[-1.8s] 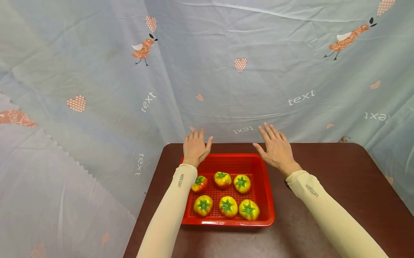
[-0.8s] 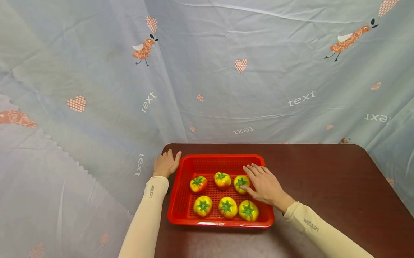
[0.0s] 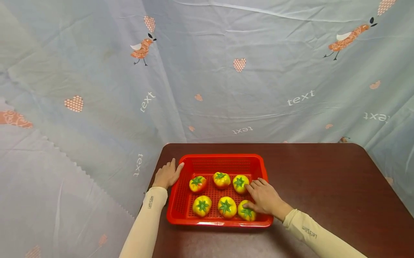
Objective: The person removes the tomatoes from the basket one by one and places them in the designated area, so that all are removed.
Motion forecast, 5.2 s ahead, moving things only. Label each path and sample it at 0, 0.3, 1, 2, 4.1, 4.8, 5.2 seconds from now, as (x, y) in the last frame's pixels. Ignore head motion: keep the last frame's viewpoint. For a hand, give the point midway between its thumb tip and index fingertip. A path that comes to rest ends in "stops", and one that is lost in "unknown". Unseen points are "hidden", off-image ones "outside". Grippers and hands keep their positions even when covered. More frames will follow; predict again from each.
yellow tomato with green stem: (247, 210) (247, 210) (247, 210) (246, 203) (251, 176) (259, 164) (265, 158)
right hand: (235, 195) (237, 199) (236, 209) (234, 200) (240, 174) (248, 161) (255, 155)

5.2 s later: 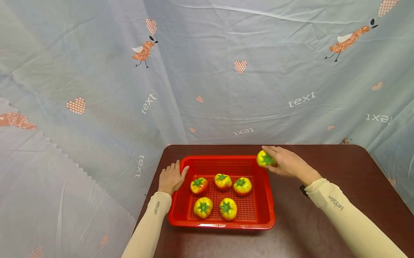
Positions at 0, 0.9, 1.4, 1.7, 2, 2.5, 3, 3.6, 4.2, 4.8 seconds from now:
yellow tomato with green stem: (266, 159) (276, 155) (277, 159) (278, 163) (280, 165) (280, 169) (281, 171) (280, 175) stops
right hand: (256, 157) (266, 153) (266, 158) (267, 161) (268, 163) (269, 167) (270, 169) stops

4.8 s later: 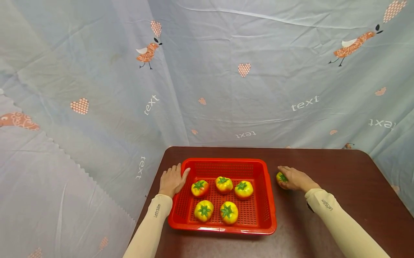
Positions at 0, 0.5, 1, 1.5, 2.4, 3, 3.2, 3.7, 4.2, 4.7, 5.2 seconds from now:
right hand: (270, 175) (270, 176) (270, 176) (269, 174) (258, 165) (249, 165) (247, 165) (242, 167) (239, 170) (238, 176) (234, 182)

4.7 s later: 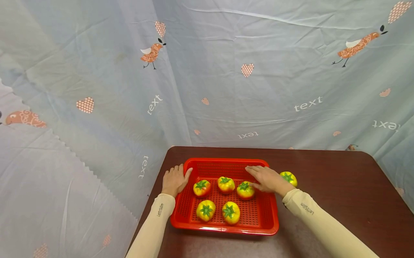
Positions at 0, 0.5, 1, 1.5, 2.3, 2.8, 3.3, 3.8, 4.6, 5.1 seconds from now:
yellow-red tomato with green stem: (246, 190) (246, 190) (246, 190) (245, 190) (245, 191) (245, 190) (245, 187) (247, 182) (251, 175) (258, 168)
right hand: (240, 176) (236, 183) (236, 185) (235, 188) (236, 189) (236, 189) (236, 185) (237, 180) (241, 173) (248, 167)

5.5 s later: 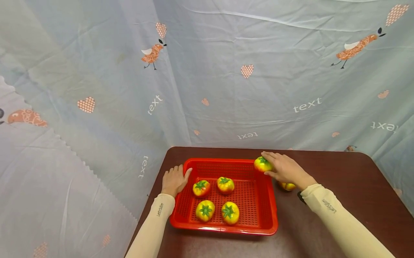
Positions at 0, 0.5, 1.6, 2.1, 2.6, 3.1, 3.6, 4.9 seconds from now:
yellow-red tomato with green stem: (263, 164) (272, 162) (306, 164) (309, 173) (311, 177) (310, 179) (309, 181) (311, 183)
right hand: (254, 163) (263, 161) (296, 163) (299, 171) (300, 175) (300, 178) (299, 180) (301, 181)

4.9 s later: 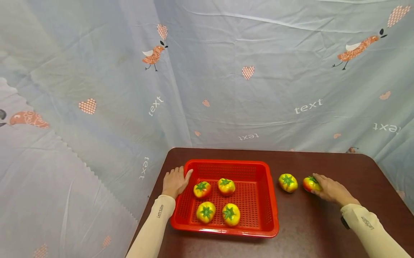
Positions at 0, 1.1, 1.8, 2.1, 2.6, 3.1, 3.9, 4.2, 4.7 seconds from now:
right hand: (302, 183) (302, 183) (300, 179) (296, 175) (287, 170) (280, 169) (265, 168) (259, 169) (251, 172)

